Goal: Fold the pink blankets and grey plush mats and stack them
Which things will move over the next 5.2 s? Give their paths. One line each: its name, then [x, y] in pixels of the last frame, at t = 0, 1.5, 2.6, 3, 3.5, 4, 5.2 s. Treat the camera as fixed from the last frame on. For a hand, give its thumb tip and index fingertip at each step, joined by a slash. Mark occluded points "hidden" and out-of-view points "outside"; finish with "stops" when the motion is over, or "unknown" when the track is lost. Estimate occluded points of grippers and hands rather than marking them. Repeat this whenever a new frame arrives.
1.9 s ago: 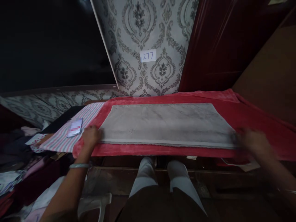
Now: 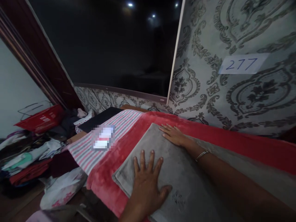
left hand: [166, 188]/[163, 159] [159, 167]/[149, 150] outside/[256, 193] [258, 221]/[254, 191] [255, 218]/[250, 189] unknown
right hand: [162, 135]/[159, 128] [270, 209]/[260, 184] outside unknown

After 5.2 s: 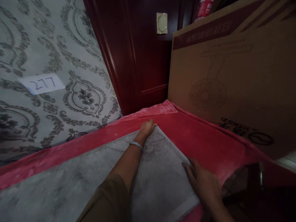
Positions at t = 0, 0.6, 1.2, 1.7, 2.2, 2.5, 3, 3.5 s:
left hand: [155, 124]/[153, 124] [119, 142]/[119, 140] [42, 194]/[41, 181] [34, 206]/[36, 190] outside outside outside outside
right hand: [185, 163]/[186, 160] [185, 163]/[187, 158] [144, 144]/[144, 135] [148, 145]/[149, 136] unknown

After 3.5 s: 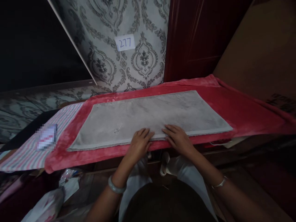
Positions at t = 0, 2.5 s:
left hand: [150, 141]/[153, 133] [107, 111]/[106, 108]
right hand: [167, 136]/[162, 130] [180, 104]/[181, 100]

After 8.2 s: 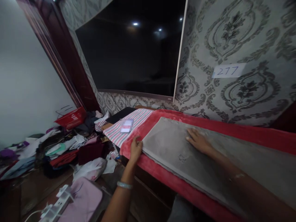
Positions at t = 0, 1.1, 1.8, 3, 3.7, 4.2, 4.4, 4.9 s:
grey plush mat: [231, 165] [205, 144] [191, 134] [236, 158] outside outside outside outside
left hand: [142, 142]/[141, 137] [143, 141]/[142, 137] [142, 142]/[142, 141] [199, 162]/[208, 147] [238, 196]/[262, 192] [266, 213]/[269, 212] [269, 216]/[274, 215] [259, 193]/[265, 185]
right hand: [186, 137]/[186, 129] [167, 118]/[168, 117] [163, 120]/[164, 121] [203, 108]/[203, 108] unknown

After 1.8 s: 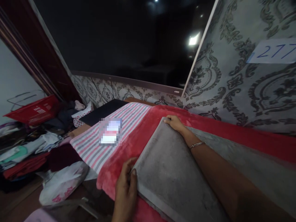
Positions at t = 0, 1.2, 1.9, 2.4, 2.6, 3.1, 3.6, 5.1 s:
grey plush mat: [254, 182] hidden hidden outside outside hidden hidden hidden
right hand: [164, 121]/[165, 123] [241, 112]/[236, 111] unknown

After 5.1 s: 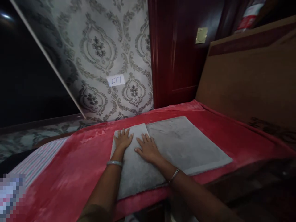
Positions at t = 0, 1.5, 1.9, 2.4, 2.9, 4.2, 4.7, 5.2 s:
grey plush mat: [162, 150] [162, 150] [162, 150] [153, 152] [145, 153] [143, 153] stops
left hand: [132, 134]/[129, 129] [155, 140]/[151, 133] [155, 140]/[152, 133] [155, 142]/[153, 134] [131, 127]/[136, 128] [127, 133]/[126, 133] [122, 137]/[121, 136] [119, 132]/[119, 134]
right hand: [135, 149]/[137, 138] [213, 145]/[216, 145] [222, 146]/[217, 146] unknown

